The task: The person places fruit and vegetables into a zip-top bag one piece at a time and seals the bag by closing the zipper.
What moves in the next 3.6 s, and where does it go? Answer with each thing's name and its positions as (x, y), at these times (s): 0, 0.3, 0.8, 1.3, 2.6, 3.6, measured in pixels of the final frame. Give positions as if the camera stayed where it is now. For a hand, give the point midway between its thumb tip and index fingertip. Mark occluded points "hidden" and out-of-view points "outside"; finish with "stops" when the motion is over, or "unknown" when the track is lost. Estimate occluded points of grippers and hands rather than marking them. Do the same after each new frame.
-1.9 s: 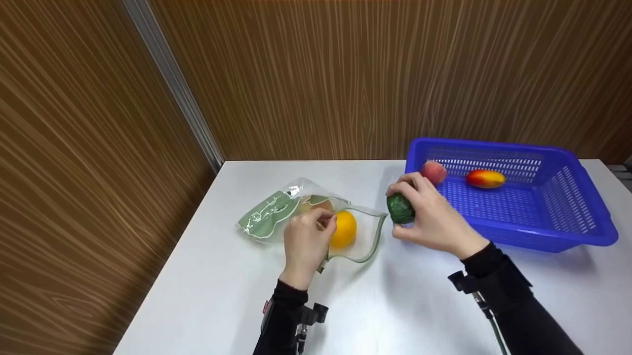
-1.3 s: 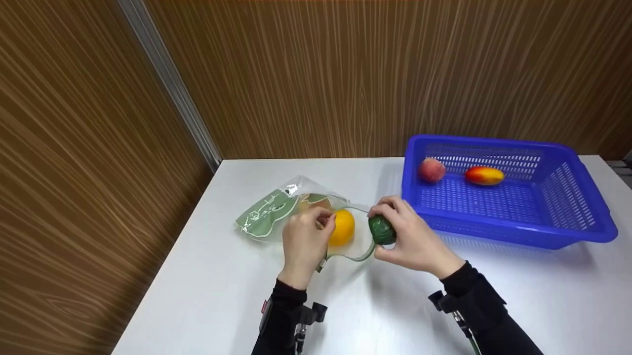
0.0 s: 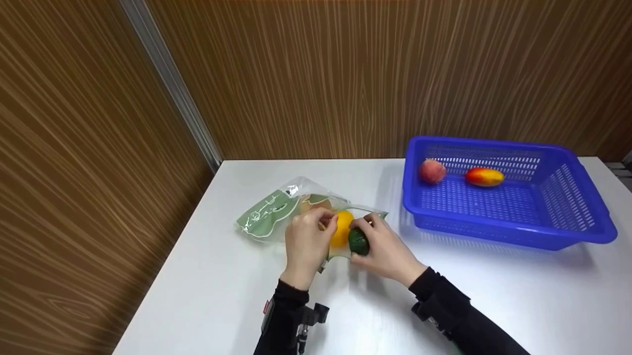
dark green avocado: (360, 241) (356, 237) (346, 232) (341, 230) (346, 230) (348, 230)
yellow-orange citrus fruit: (341, 229) (339, 228) (330, 218) (326, 214) stops
right hand: (356, 239) (353, 236) (345, 229) (343, 230) (348, 230) (365, 237)

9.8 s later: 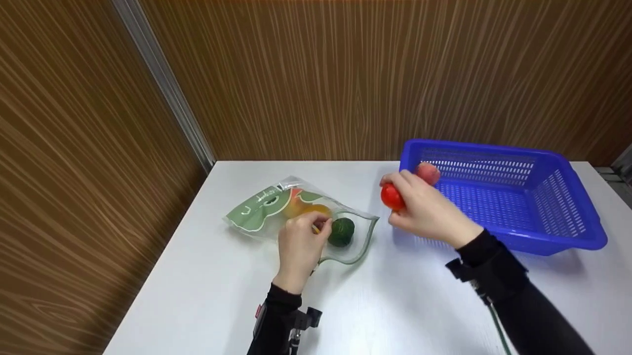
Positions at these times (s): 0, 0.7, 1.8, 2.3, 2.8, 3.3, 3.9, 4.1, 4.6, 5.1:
red and yellow mango: (394, 197) (378, 224) (351, 246) (339, 245) (334, 246) (333, 244) (334, 244) stops
yellow-orange citrus fruit: (318, 216) (318, 216) (318, 216) (315, 216) (306, 214) stops
right hand: (394, 196) (378, 222) (351, 246) (340, 243) (330, 235) (329, 236) (332, 239) (336, 238) (351, 245) (354, 246)

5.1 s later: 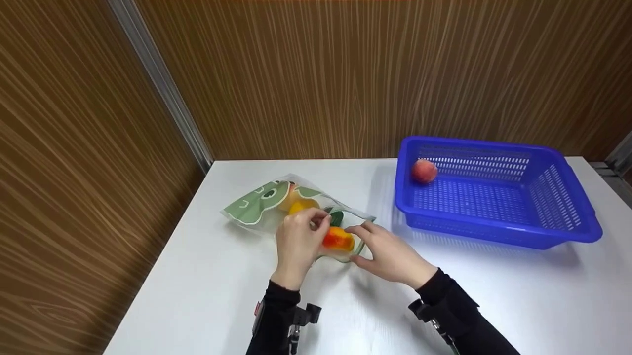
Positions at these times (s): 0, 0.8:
right hand: (354, 242) (396, 206)

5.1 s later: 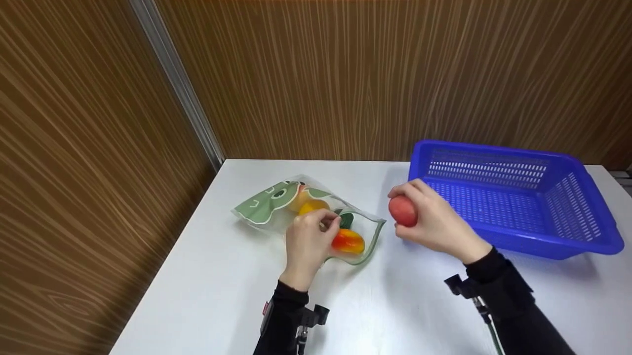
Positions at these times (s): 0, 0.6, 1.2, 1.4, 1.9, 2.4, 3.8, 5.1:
pinkish red peach: (403, 210) (388, 232) (364, 252) (362, 250) (345, 242) (340, 239) (347, 239) (349, 247)
right hand: (398, 210) (383, 231) (361, 251) (359, 249) (343, 239) (337, 234) (370, 240) (378, 241)

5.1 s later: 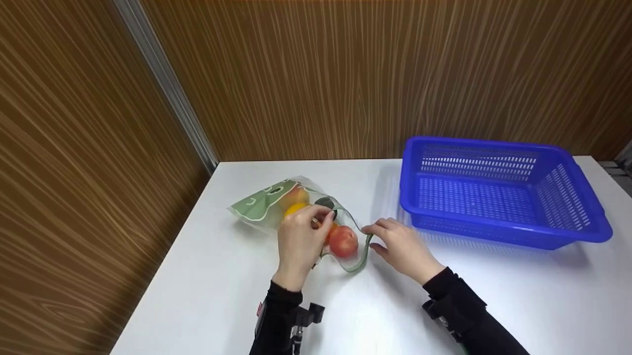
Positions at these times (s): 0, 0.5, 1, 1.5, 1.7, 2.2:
clear zip-top bag with green print: (302, 216) (303, 217) (312, 222) (346, 232) (351, 234) (355, 234)
dark green avocado: (324, 206) (326, 208) (336, 212) (370, 215) stops
red and yellow mango: (328, 233) (329, 232) (334, 227) (365, 233) (369, 237) hidden
pinkish red peach: (343, 243) (340, 246) (339, 248) (376, 253) (383, 255) (395, 255)
yellow-orange citrus fruit: (297, 215) (298, 215) (317, 222) (340, 230) (349, 233) (345, 233)
pale orange-pink fruit: (295, 197) (296, 198) (307, 199) (338, 207) stops
left hand: (337, 211) (338, 211) (333, 208) (366, 222) (383, 244) (397, 252)
right hand: (372, 236) (371, 239) (388, 221) (420, 198) (428, 195) (438, 193)

